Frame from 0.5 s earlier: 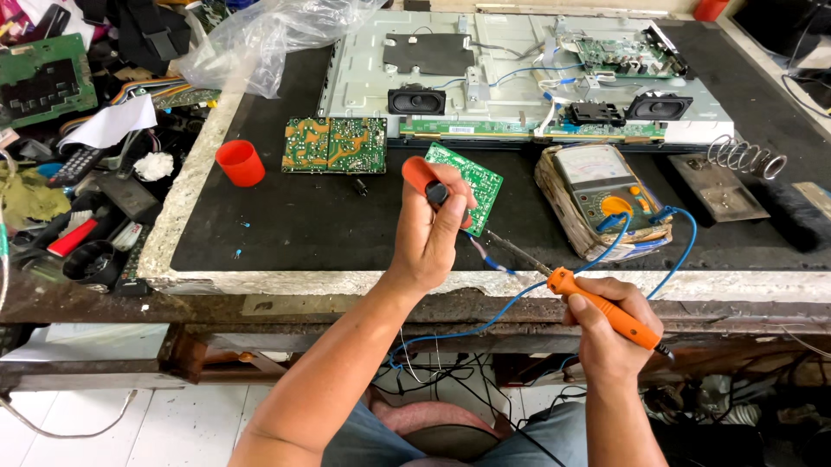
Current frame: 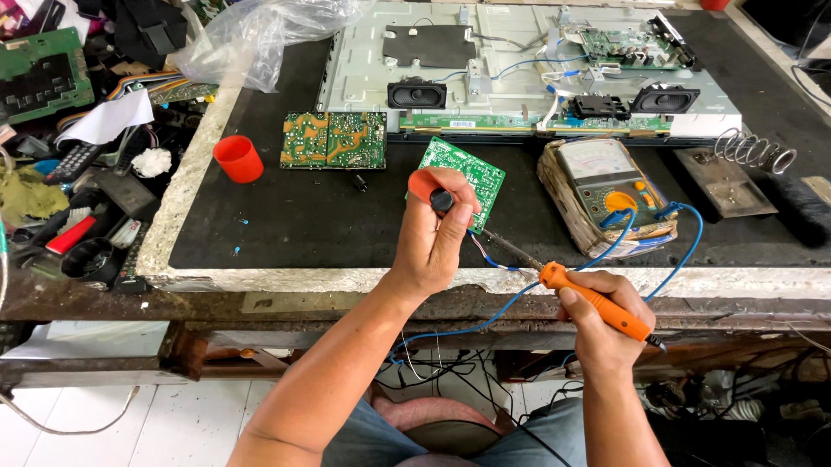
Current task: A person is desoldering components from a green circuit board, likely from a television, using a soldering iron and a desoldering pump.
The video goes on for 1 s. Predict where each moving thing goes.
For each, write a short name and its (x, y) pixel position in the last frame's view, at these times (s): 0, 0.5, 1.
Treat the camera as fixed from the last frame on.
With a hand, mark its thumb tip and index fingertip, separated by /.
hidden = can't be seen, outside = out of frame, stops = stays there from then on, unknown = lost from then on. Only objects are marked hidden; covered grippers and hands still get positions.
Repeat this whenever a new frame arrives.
orange-handled soldering iron: (576, 289) (717, 314) outside
red desoldering pump: (432, 193) (389, 175) (362, 201)
left hand: (462, 201)/(464, 189) (428, 194)/(414, 160) (348, 230)/(351, 187)
right hand: (566, 293)/(575, 277) (715, 323)/(725, 311) outside

